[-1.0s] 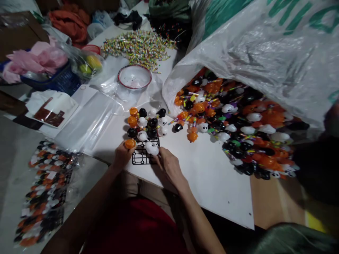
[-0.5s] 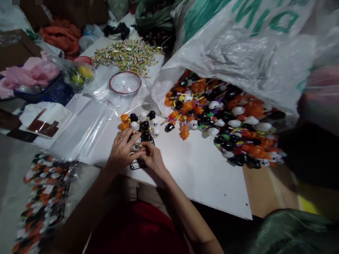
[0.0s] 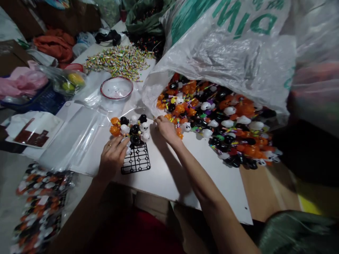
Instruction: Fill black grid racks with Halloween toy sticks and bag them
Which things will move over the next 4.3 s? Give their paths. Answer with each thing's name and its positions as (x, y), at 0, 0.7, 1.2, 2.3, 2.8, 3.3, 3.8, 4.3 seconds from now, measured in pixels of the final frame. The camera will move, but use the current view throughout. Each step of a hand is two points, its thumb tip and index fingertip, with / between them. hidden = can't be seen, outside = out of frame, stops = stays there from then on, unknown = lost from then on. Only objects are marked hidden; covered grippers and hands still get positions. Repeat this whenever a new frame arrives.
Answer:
white ghost toy stick: (128, 150) (128, 153) hidden hidden hidden (135, 149) (135, 149) hidden
orange toy stick with red trim: (158, 121) (155, 145) (152, 143) hidden hidden hidden hidden hidden
black-headed toy stick: (179, 153) (179, 153) (179, 153) (179, 153) (179, 153) (179, 153) (179, 153) (144, 154)
right hand: (159, 128)/(155, 126) (163, 145)/(163, 144) (159, 151)/(161, 152) unknown

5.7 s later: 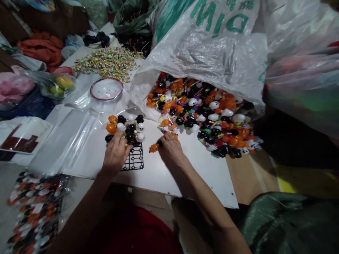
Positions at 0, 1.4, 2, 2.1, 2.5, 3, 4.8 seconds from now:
orange pumpkin toy stick: (155, 147) (130, 145) hidden hidden hidden hidden hidden
orange pumpkin toy stick: (166, 123) (166, 123) (138, 144) (139, 145) hidden hidden hidden
white skull toy stick: hidden (178, 132) (178, 132) (178, 132) (176, 121) (174, 141) hidden
left hand: (130, 143)/(129, 141) (135, 147)/(131, 140) (138, 145)/(141, 134) (139, 149)/(141, 137) (136, 143)/(136, 141) (136, 140)/(135, 140) (144, 141)/(145, 130)
right hand: (162, 145)/(160, 144) (148, 144)/(145, 142) (140, 147)/(140, 146) (137, 146)/(136, 144) (168, 124)/(167, 121) (166, 148)/(166, 146) (136, 145)/(135, 143)

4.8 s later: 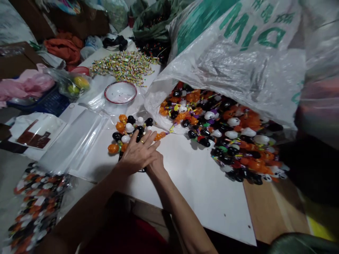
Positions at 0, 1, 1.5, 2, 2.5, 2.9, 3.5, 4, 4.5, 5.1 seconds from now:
orange pumpkin toy stick: (160, 135) (148, 155) (95, 170) (116, 155) (120, 159) (122, 152) hidden hidden hidden hidden
white skull stick with yellow trim: hidden hidden hidden hidden (164, 166) (155, 170) (130, 160) hidden hidden hidden
white ghost toy stick: hidden hidden hidden hidden hidden hidden hidden hidden (188, 139) (166, 155)
left hand: (154, 153)/(156, 141) (159, 171)/(156, 171) (113, 168)/(111, 166) (123, 157)/(123, 157) (123, 157)/(121, 160) (119, 159)/(116, 154) (123, 152)/(126, 136) (127, 151)/(128, 142) (127, 153)/(126, 148) (124, 151)/(126, 149)
right hand: (143, 155)/(142, 151) (173, 159)/(168, 155) (184, 126)/(180, 119) (176, 123)/(173, 115) (166, 169)/(167, 160) (163, 165)/(157, 162) (132, 161)/(130, 156) (174, 129)/(169, 127) (182, 140)/(185, 138) (165, 157)/(162, 154)

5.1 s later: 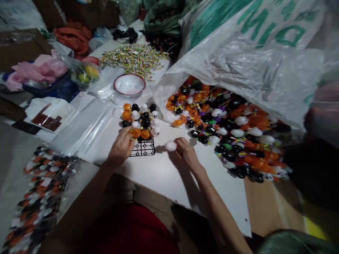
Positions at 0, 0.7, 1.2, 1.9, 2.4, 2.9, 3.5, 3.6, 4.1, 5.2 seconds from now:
white ghost toy stick: (171, 146) (136, 147) (136, 144) hidden hidden hidden hidden hidden hidden hidden
orange pumpkin toy stick: (179, 122) (179, 122) (179, 122) (147, 144) hidden hidden hidden hidden hidden hidden
black toy stick with red trim: hidden hidden hidden (197, 148) (197, 148) (181, 141) (153, 146) (152, 145) (144, 141) hidden
black toy stick with green trim: hidden hidden hidden (194, 134) (194, 134) (194, 134) (194, 134) (194, 134) (194, 134) (159, 140)
left hand: (132, 138)/(133, 136) (131, 140)/(133, 136) (140, 145)/(138, 137) (142, 141)/(144, 130) (145, 142)/(146, 137) (144, 139)/(145, 135) (143, 138)/(144, 136) (143, 138)/(144, 136) (147, 142)/(144, 136) (152, 140)/(154, 136)
right hand: (170, 147)/(167, 145) (138, 148)/(136, 146) (146, 149)/(144, 146) (160, 151)/(158, 150) (153, 148)/(148, 141) (186, 143)/(181, 139) (147, 146)/(146, 144) (147, 147)/(145, 144) (151, 146)/(149, 144) (152, 147)/(148, 142)

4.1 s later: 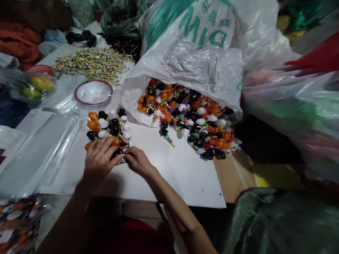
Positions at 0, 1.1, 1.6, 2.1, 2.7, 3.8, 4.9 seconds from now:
black toy stick with green trim: (165, 134) (128, 150) hidden hidden hidden hidden hidden
white skull toy stick: hidden (159, 117) (156, 115) (137, 147) (138, 142) (134, 147) (169, 130)
left hand: (122, 151)/(119, 145) (128, 147)/(129, 143) (125, 142)/(128, 140) (124, 144)/(130, 138) (134, 175)/(137, 170) (114, 157)/(114, 151) (127, 148)/(131, 143)
right hand: (129, 153)/(127, 151) (129, 155)/(124, 150) (152, 123)/(153, 121) (129, 150)/(129, 152) (131, 147)/(132, 152) (130, 155)/(130, 154) (141, 149)/(141, 145)

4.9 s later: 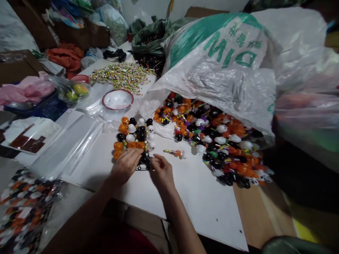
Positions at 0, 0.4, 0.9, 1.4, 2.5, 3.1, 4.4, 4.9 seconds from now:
orange pumpkin toy stick: (118, 155) (118, 155) (118, 155) hidden (107, 155) (108, 150) (92, 151) (92, 151)
black toy stick with red trim: (144, 159) (142, 162) (145, 161) (144, 160) (182, 159) stops
black toy stick with green trim: hidden hidden hidden (142, 159) (146, 153) (139, 150) hidden hidden
left hand: (139, 155)/(143, 152) (141, 155)/(143, 153) (139, 155)/(141, 154) (128, 163)/(129, 159) (125, 159)/(124, 166) (122, 151)/(120, 148) (127, 149)/(125, 148) (116, 151)/(113, 145)
right hand: (152, 159)/(152, 155) (141, 163)/(142, 156) (142, 160)/(140, 160) (146, 162)/(143, 162) (142, 160)/(143, 159) (137, 159)/(133, 156) (136, 154)/(139, 154) (170, 148)/(175, 142)

